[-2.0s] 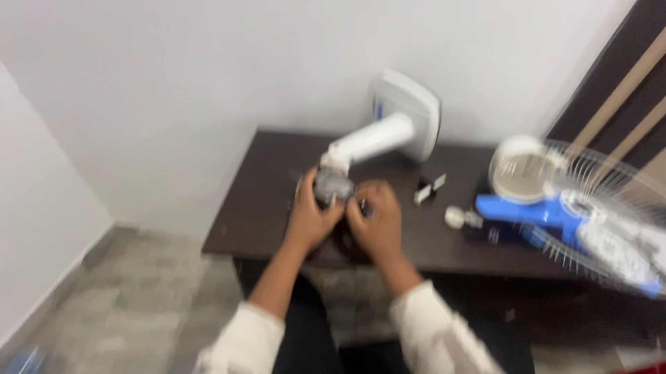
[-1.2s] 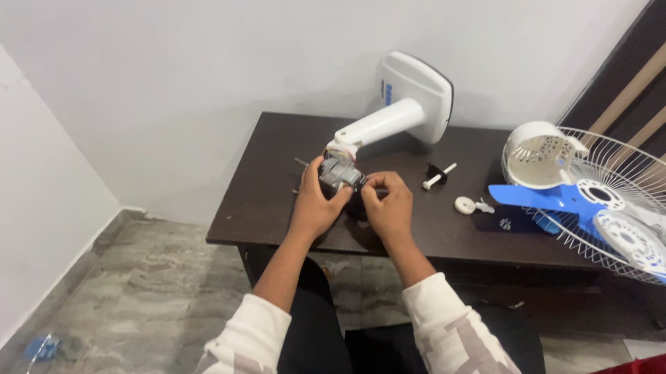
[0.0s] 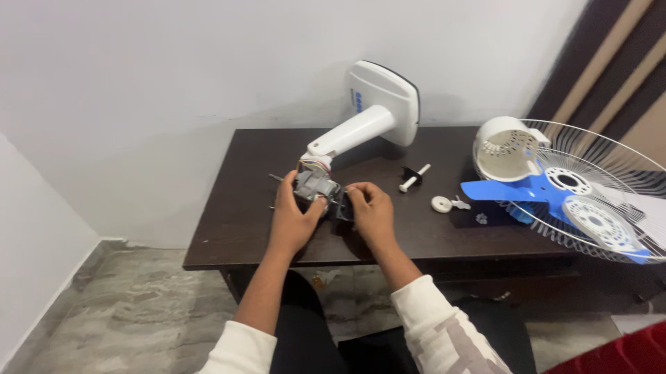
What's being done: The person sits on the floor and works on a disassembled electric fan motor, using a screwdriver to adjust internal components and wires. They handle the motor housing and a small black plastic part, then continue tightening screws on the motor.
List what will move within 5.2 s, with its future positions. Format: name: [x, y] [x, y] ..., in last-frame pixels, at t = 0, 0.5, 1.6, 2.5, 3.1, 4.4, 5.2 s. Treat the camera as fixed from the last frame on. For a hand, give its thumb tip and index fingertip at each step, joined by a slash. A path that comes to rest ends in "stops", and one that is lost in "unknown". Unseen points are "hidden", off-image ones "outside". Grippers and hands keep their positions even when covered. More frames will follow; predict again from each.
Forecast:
black plastic gearbox housing: [344, 207] [346, 206] [393, 192] [354, 223] stops
right hand: [353, 187]/[350, 190] [351, 190]/[348, 193] [400, 191]/[391, 183] [369, 185]/[367, 195] [367, 182]/[362, 194] [515, 231]/[504, 234] [496, 229]/[499, 222]

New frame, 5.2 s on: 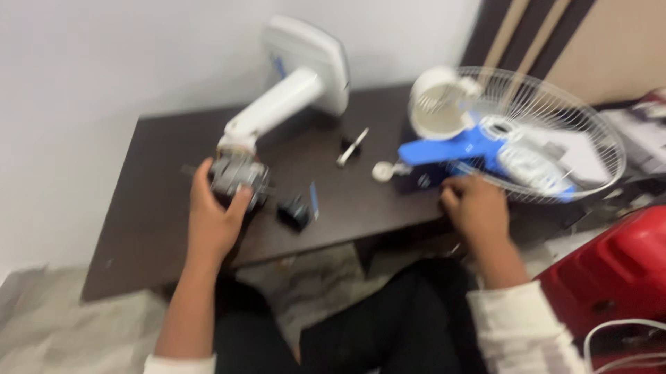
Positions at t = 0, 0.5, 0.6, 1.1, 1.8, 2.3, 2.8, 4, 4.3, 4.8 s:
right hand: [446, 189]/[448, 182] [437, 185]/[440, 177] [436, 184]/[441, 177] [436, 182]/[440, 177] [436, 179]/[441, 173] [440, 180]/[441, 172] [442, 180]/[441, 176] stops

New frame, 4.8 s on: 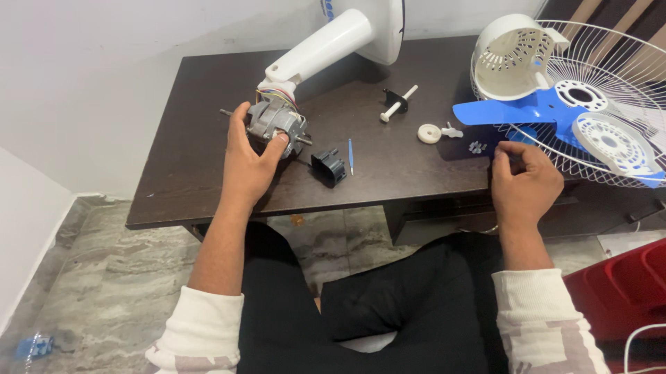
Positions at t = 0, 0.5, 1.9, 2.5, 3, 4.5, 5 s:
grey metal fan motor: [276, 126] [280, 123] [280, 123] [281, 135] [287, 136] [316, 158] [318, 151]
white fan base and stand: [354, 28] [354, 28] [354, 28] [354, 28] [354, 28] [284, 39] [255, 40]
black plastic gearbox housing: [328, 167] [328, 167] [328, 167] [327, 164] [369, 141] stops
small blue screwdriver: [351, 156] [351, 156] [351, 156] [351, 156] [351, 156] hidden [335, 193]
left hand: [283, 139]/[245, 104] [348, 209]/[310, 153] [315, 160]/[298, 134] [252, 100]/[261, 116] [262, 106]/[262, 119] [285, 169]/[280, 161] [318, 154]/[313, 115]
right hand: [502, 153]/[502, 149] [408, 149]/[408, 142] [384, 119]/[380, 123] [323, 166]/[321, 142] [375, 134]/[384, 122] [338, 196]/[349, 173] [340, 205]/[343, 194]

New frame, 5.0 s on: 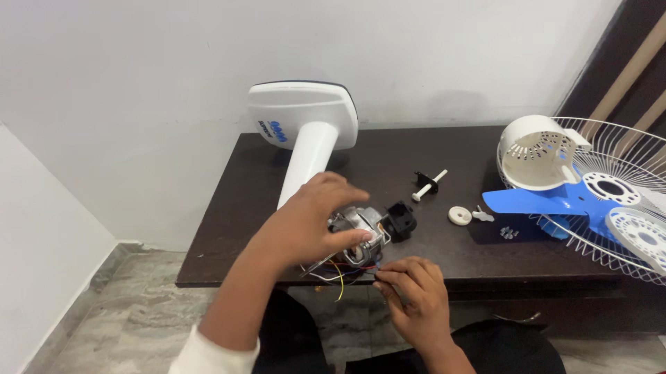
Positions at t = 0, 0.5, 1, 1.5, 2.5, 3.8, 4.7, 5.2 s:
grey metal fan motor: [359, 233] [362, 232] [365, 218] [369, 206] [374, 195] stops
white fan base and stand: [311, 131] [294, 124] [255, 135] [247, 141] [230, 148] stops
small blue screwdriver: [370, 270] [381, 270] [379, 268] [387, 244] [401, 203] [392, 204] [397, 198] [396, 199]
left hand: [362, 239]/[358, 200] [384, 232]/[365, 211] [388, 198]/[357, 194] [387, 182]/[360, 185] [378, 163]/[360, 184] [376, 160]/[372, 165] [389, 185]/[377, 170] [392, 183]/[379, 173]
right hand: [376, 284]/[380, 275] [393, 284]/[388, 274] [384, 288]/[386, 270] [421, 256]/[425, 245] [412, 215]/[399, 214] [392, 215]/[389, 213] [403, 210]/[399, 214] [401, 209]/[399, 214]

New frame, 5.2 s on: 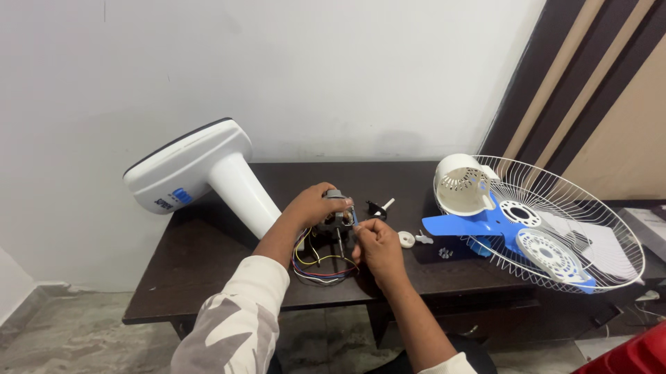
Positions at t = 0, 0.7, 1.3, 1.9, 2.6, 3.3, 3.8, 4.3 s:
right hand: [358, 226]/[356, 230] [354, 224]/[357, 219] [355, 225]/[350, 208] [361, 224]/[358, 217] [362, 221]/[361, 220] stops

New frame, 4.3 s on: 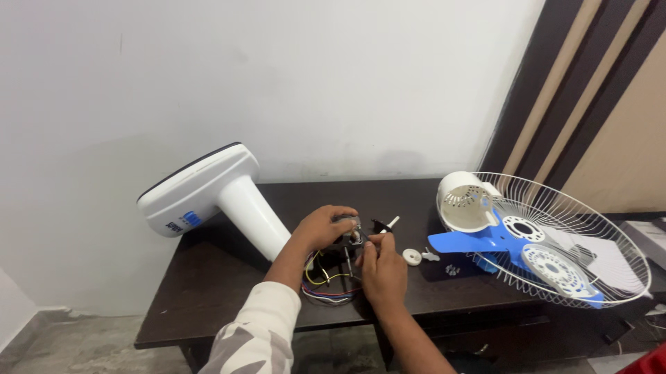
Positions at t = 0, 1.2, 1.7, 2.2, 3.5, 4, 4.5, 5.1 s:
left hand: [355, 225]/[354, 214] [354, 226]/[353, 212] [355, 223]/[355, 212] [349, 227]/[354, 215] [352, 244]/[355, 215] [352, 245]/[354, 216] [356, 251]/[354, 217] [358, 272]/[359, 215]
right hand: [368, 242]/[369, 244] [370, 245]/[371, 239] [359, 247]/[365, 251] [352, 250]/[355, 253] [363, 247]/[359, 248] stops

